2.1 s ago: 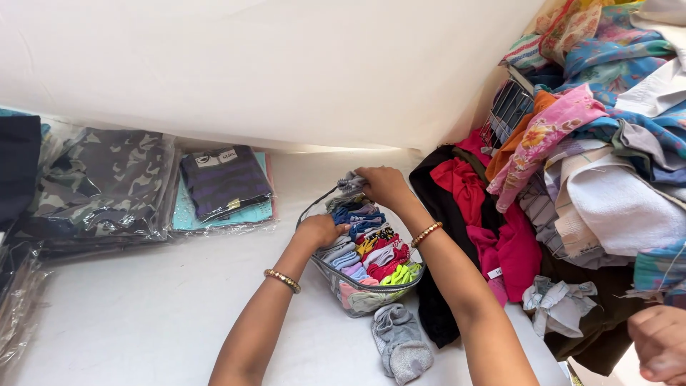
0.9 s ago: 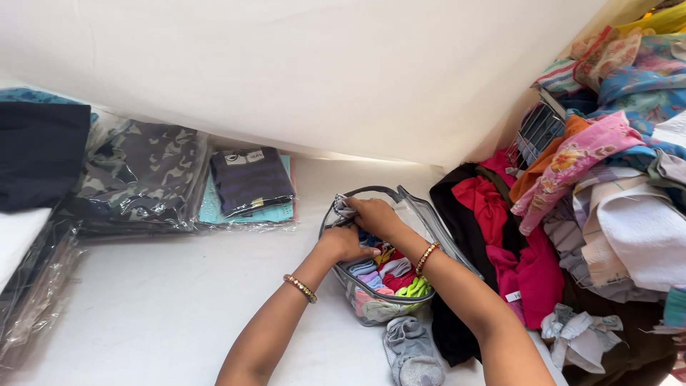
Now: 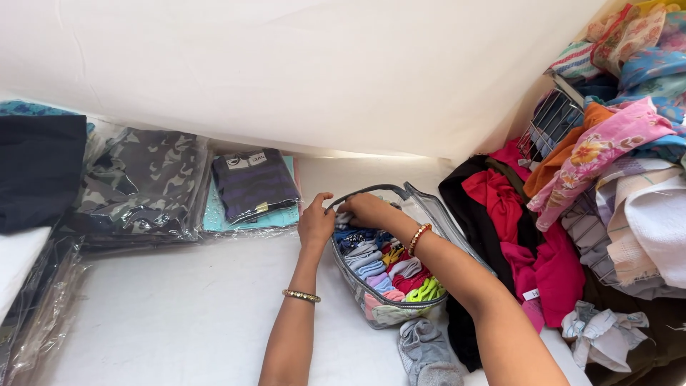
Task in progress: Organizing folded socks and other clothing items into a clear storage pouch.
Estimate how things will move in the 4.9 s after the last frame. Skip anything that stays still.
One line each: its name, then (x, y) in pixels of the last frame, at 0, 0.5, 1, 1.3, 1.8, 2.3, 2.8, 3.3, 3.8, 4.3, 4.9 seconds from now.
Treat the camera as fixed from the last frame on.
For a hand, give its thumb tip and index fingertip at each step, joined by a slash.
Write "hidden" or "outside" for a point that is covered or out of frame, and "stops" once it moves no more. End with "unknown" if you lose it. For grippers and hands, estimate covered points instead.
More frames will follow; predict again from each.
left hand: (330, 211)/(330, 196) (334, 211)/(334, 195) (333, 235)/(342, 229) (335, 228)/(336, 223) (338, 219)/(342, 213) (338, 221)/(347, 211) (327, 214)/(324, 197) (323, 237)/(312, 231) (317, 241)/(303, 233) (338, 260)/(317, 250) (312, 219)/(320, 203)
right hand: (354, 222)/(338, 213) (350, 223)/(339, 213) (363, 240)/(355, 231) (360, 245)/(350, 234) (358, 246)/(342, 241) (365, 247)/(347, 245) (360, 261)/(345, 231) (437, 225)/(414, 219) (436, 220)/(418, 207) (395, 229)/(380, 220) (426, 248)/(430, 216)

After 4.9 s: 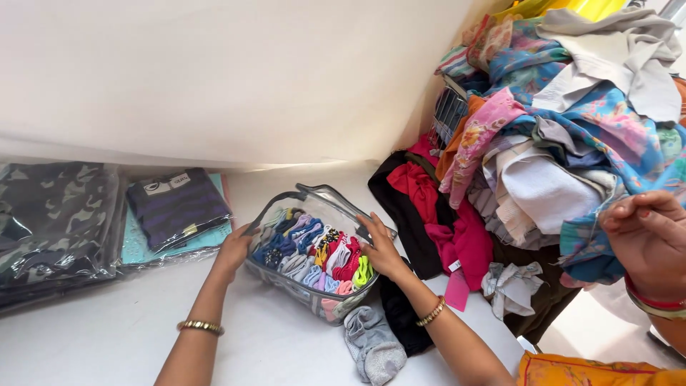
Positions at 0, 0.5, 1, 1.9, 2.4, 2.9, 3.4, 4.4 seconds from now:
clear zippered storage pouch: (311, 257) (300, 285) stops
black folded socks: (384, 279) (384, 279) (384, 279) (384, 279) (384, 279) (384, 279) (384, 279) (399, 284)
left hand: (249, 239)/(257, 223) (241, 283)/(222, 270) (244, 300)/(224, 262) (346, 282)/(358, 258) (284, 341)/(304, 298) (234, 339)/(262, 317) (385, 338)/(397, 320) (404, 278)/(400, 254)
right hand: (360, 246)/(358, 216) (361, 247)/(372, 216) (378, 257)/(368, 224) (416, 254)/(414, 241) (412, 291)/(404, 261) (413, 291)/(390, 275) (411, 326)/(404, 271) (402, 316)/(408, 256)

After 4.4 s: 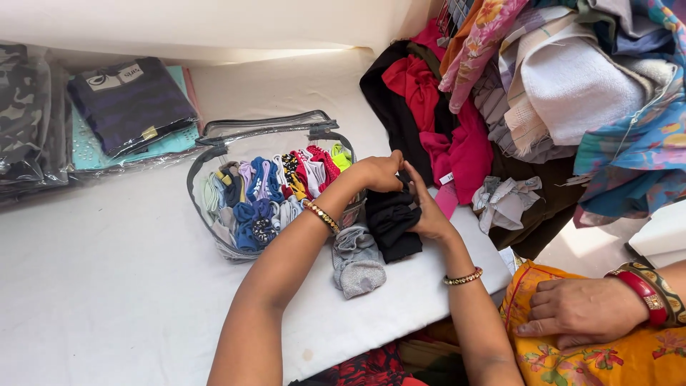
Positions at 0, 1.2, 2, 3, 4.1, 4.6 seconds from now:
black folded socks: (396, 231) (383, 213) (343, 194) (294, 167) (264, 187) (264, 187)
black folded socks: (391, 212) (382, 190) (301, 155) (216, 188) (287, 156) (274, 157)
black folded socks: (390, 195) (373, 167) (280, 136) (192, 173) (265, 173) (187, 153)
left hand: (399, 187)/(397, 161) (383, 177)/(364, 147) (269, 143)/(274, 130) (182, 177)/(178, 163) (244, 146)/(267, 153) (181, 158)/(164, 135)
right hand: (392, 227)/(405, 164) (396, 213)/(387, 194) (360, 185)/(360, 166) (309, 182)/(306, 143) (306, 171)/(299, 156) (304, 173)/(284, 144)

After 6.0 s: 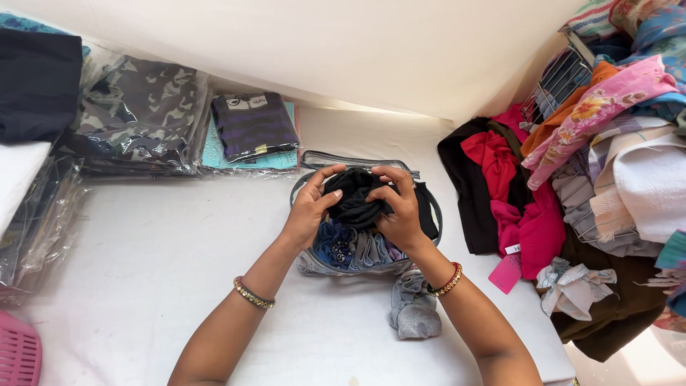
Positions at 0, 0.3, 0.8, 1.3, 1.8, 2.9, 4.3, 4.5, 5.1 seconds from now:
black folded socks: hidden hidden hidden (366, 188) (366, 188) (366, 188) (361, 190) (355, 204) (358, 204)
black folded socks: (355, 197) (348, 190) (343, 203) (388, 216) (383, 235) stops
left hand: (341, 193)/(344, 168) (323, 179)/(325, 158) (325, 187)/(310, 164) (337, 205)/(329, 174) (364, 237)/(377, 234) (369, 235)/(373, 211) (355, 180)/(342, 156) (346, 202)/(335, 167) (383, 233)/(388, 202)
right hand: (366, 206)/(370, 199) (363, 205)/(379, 199) (347, 207)/(343, 176) (392, 217)/(384, 178) (383, 238)/(382, 210) (379, 274)/(382, 247) (370, 194)/(369, 165) (360, 203)/(366, 177) (402, 235)/(393, 195)

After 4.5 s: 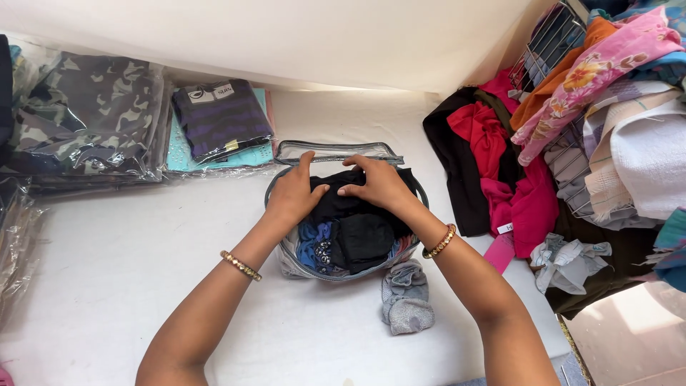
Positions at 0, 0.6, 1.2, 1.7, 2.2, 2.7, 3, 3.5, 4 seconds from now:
clear zippered storage pouch: (345, 223) (345, 223) (345, 223) (345, 223) (345, 223) (354, 221) (361, 221) (361, 215) (361, 215)
left hand: (326, 192)/(311, 155) (367, 223)/(371, 189) (331, 266)/(323, 261) (329, 289)/(327, 266) (272, 182)/(268, 182) (268, 121)/(272, 95) (345, 189)/(349, 167) (363, 230)/(372, 186) (367, 265)/(380, 230)
right hand: (341, 193)/(346, 164) (389, 223)/(376, 180) (365, 294)/(356, 237) (384, 287)/(368, 238) (369, 281)/(356, 259) (442, 246)/(448, 239) (454, 215)/(481, 178) (450, 188)/(442, 174) (426, 174)/(418, 166)

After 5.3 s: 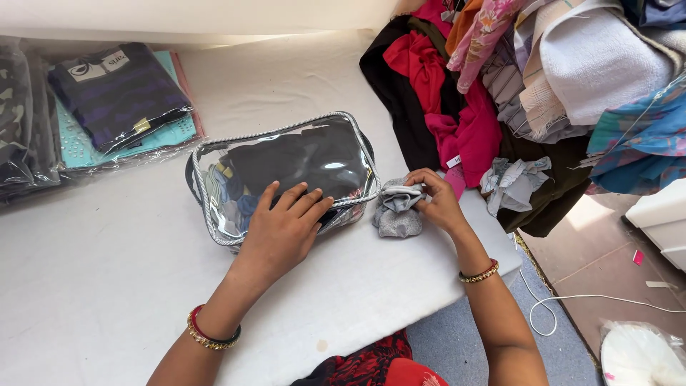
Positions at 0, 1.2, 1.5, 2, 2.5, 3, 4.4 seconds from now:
clear zippered storage pouch: (283, 180) (283, 180) (292, 198) (292, 193) (290, 190) (297, 189) (292, 185)
left hand: (316, 226)/(327, 198) (287, 212)/(298, 180) (259, 153)/(265, 136) (344, 132)/(338, 129) (339, 123)/(336, 124) (384, 183)/(382, 180) (399, 291)/(412, 259)
right hand: (412, 201)/(406, 184) (332, 124)/(318, 122) (344, 125)/(339, 125) (370, 124)/(365, 125) (399, 187)/(389, 188) (399, 205)/(396, 201) (413, 205)/(412, 185)

